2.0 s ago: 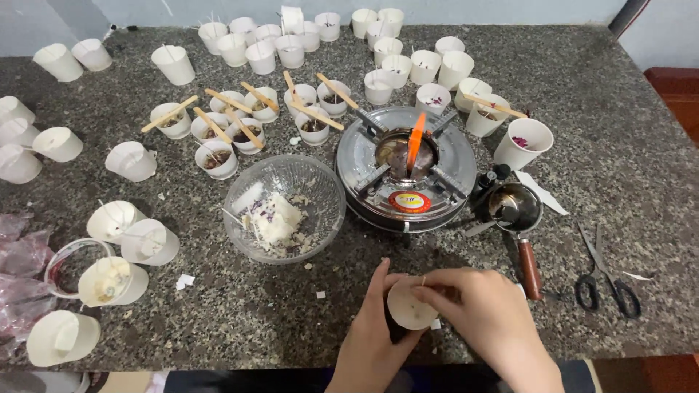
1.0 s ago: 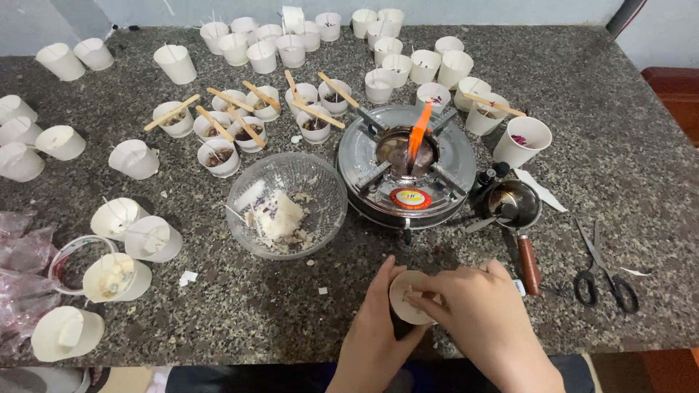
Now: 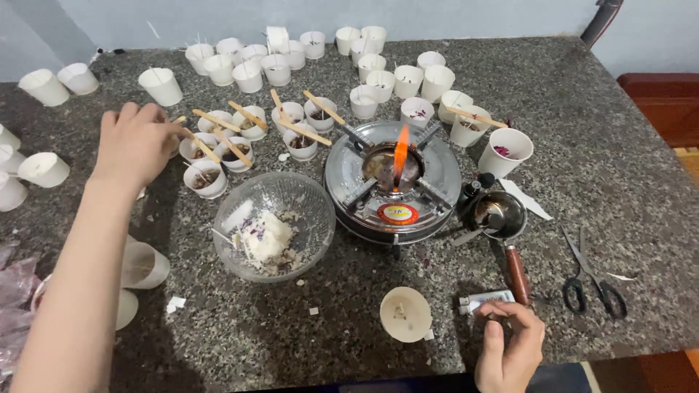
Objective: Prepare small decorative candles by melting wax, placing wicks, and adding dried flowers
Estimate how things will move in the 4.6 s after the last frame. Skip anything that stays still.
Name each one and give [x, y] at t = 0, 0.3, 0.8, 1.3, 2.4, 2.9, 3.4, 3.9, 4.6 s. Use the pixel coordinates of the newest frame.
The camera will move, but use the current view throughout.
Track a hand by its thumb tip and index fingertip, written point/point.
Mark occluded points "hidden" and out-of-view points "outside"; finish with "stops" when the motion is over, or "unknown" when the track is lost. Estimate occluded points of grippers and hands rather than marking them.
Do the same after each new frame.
white paper cup with wick: [405, 313] [405, 313] [405, 313] [405, 313] [405, 313] [405, 313] [405, 313] [405, 313] [416, 330]
wooden popsicle stick: [203, 147] [204, 147] [193, 118] [410, 303] [421, 301] [425, 306] [422, 310] [417, 316] [416, 342]
left hand: [174, 141]/[189, 134] [191, 146]/[196, 136] [184, 131]/[181, 115] [375, 318]/[375, 302] [399, 311]/[392, 298] [402, 315]/[395, 304] [402, 317]/[393, 306] [407, 318]/[390, 304] [427, 350]/[391, 285]
right hand: [497, 320]/[501, 307] [500, 317]/[504, 305] [498, 319]/[507, 304] [429, 320]/[428, 309] [441, 301]/[444, 295] [443, 300]/[446, 295] [443, 301]/[446, 295] [464, 298]/[471, 292] [515, 262]/[518, 262]

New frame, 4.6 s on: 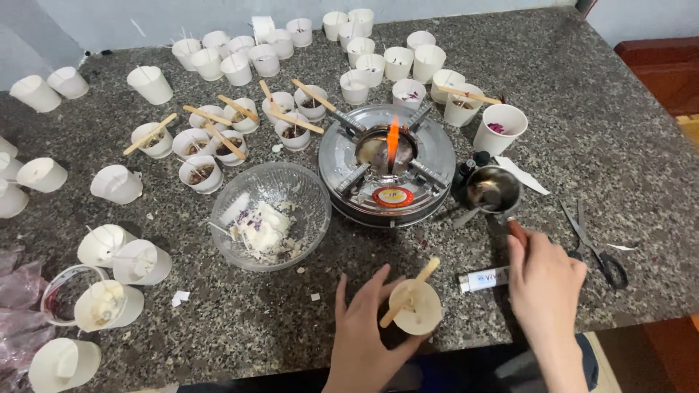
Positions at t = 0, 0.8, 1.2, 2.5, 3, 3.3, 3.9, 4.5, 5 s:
white paper cup with wick: [415, 307] [421, 316] [418, 332] stops
small metal pot with wooden handle: [493, 191] [387, 140] stops
metal spoon: [471, 214] [369, 170] [370, 171] [427, 150] [315, 269] [297, 278] [314, 268] [311, 279] [333, 284]
clear bowl of wax: [270, 216] [270, 216] [270, 216] [303, 243] [313, 255] stops
large wax lump with purple petals: [262, 226] [262, 226] [262, 226] [288, 246] [296, 250] [294, 249] [293, 253] stops
left hand: [428, 326]/[389, 265] [438, 345]/[402, 276] [443, 365]/[400, 278] [272, 285]/[234, 246] [255, 277]/[252, 237] [255, 277]/[249, 236] [250, 274]/[249, 237] stops
right hand: [512, 236]/[517, 237] [411, 186]/[429, 192] [410, 193]/[434, 182] [448, 154]/[429, 143] [332, 272]/[316, 271] [302, 287]/[308, 285] [331, 272]/[320, 269] [332, 282]/[314, 274] [338, 286]/[356, 283]

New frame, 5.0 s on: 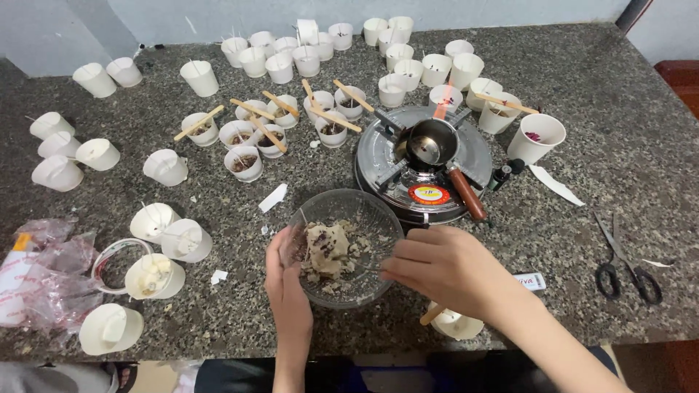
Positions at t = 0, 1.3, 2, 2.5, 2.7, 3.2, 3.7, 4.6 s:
metal spoon: [370, 272] [391, 262] [365, 266] [356, 266] [379, 274] [360, 261] [353, 259] [353, 286]
clear bowl of wax: [347, 248] [359, 253] [357, 252] [355, 253] [354, 254] [353, 253] [351, 254] [362, 257]
large wax lump with purple petals: [327, 246] [339, 243] [339, 241] [340, 241] [339, 240] [340, 239] [339, 241] [346, 243]
left hand: [292, 260]/[292, 227] [340, 245]/[331, 214] [338, 239]/[328, 217] [341, 240]/[329, 216] [335, 243]/[329, 215] [337, 244]/[340, 225] [340, 242]/[333, 216] [343, 248]/[345, 224]
right hand: [378, 273]/[394, 272] [406, 267]/[415, 270] [378, 269]/[388, 277] [381, 297]/[377, 278] [393, 276]/[404, 282] [389, 273]/[391, 283] [386, 273]/[388, 270] [365, 317]/[372, 318]

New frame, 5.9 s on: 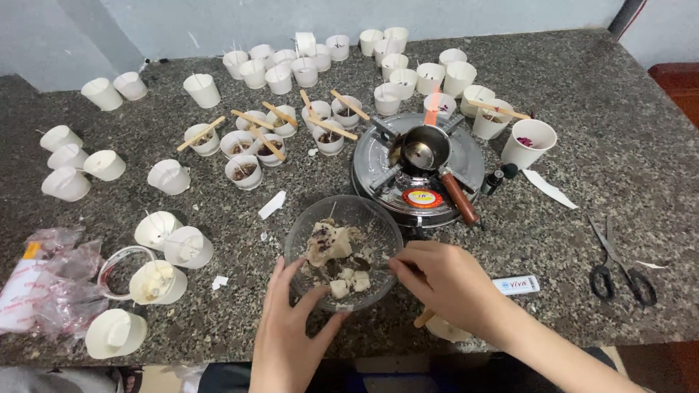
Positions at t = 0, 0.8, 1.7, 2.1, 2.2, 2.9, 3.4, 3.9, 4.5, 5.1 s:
metal spoon: [377, 262] [383, 258] [453, 158] [388, 245] [385, 251] [375, 270] [457, 152] [406, 211] [368, 264] [359, 279]
left hand: [343, 313]/[329, 290] [360, 313]/[338, 271] [354, 307]/[328, 268] [361, 307]/[334, 280] [360, 305]/[335, 282] [357, 304]/[326, 283] [356, 309]/[326, 282] [351, 309]/[325, 280] [355, 305]/[333, 280] [353, 303]/[319, 263]
right hand: [392, 263]/[395, 272] [395, 242]/[388, 270] [479, 162]/[478, 162] [413, 238]/[412, 243] [404, 245]/[404, 258] [394, 251]/[389, 276] [488, 154]/[469, 165] [450, 205]/[430, 218] [380, 250]/[379, 270] [374, 260]/[371, 285]

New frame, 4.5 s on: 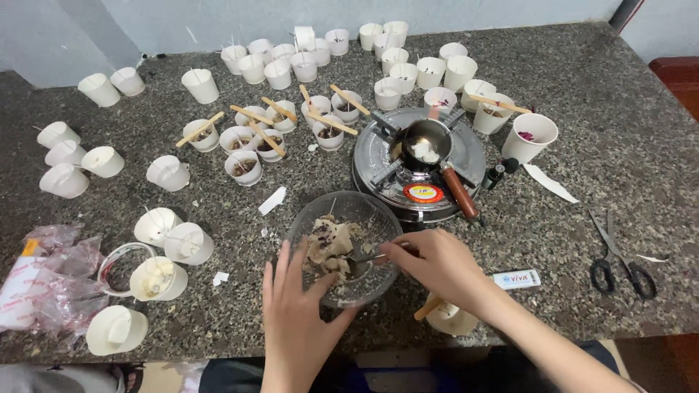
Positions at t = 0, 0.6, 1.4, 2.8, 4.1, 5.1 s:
small metal pot with wooden handle: [427, 143] [427, 143] [427, 143] [435, 136] stops
metal spoon: [369, 260] [361, 275] [444, 156] [464, 128] [466, 134] [458, 142]
clear bowl of wax: [345, 250] [342, 252] [303, 236] [294, 227] stops
large wax lump with purple petals: [330, 239] [327, 240] [292, 221] [288, 211] stops
left hand: [356, 300]/[334, 275] [354, 299]/[320, 259] [292, 288]/[275, 244] [425, 182]/[407, 189] [414, 180]/[390, 186] [417, 181]/[390, 188]
right hand: [381, 245]/[380, 265] [376, 255]/[373, 281] [484, 148]/[462, 161] [501, 126]/[479, 127] [501, 135]/[482, 145] [496, 142]/[480, 154]

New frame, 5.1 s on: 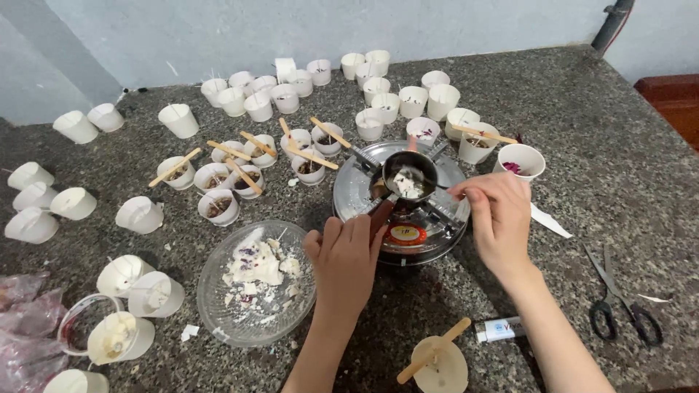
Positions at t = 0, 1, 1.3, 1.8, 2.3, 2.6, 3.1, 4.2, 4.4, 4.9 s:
metal spoon: [434, 184] [433, 186] [433, 189] [431, 188] [430, 188] [431, 190] [435, 181] [433, 175] [438, 171] [440, 177]
right hand: [473, 186]/[459, 196] [462, 194]/[450, 199] [468, 196]/[452, 199] [467, 191]/[451, 198] [465, 187]/[451, 197] [464, 188]/[449, 197] [474, 184]/[457, 192] [477, 169]/[451, 173] [494, 165]/[464, 169] [496, 167]/[470, 179]

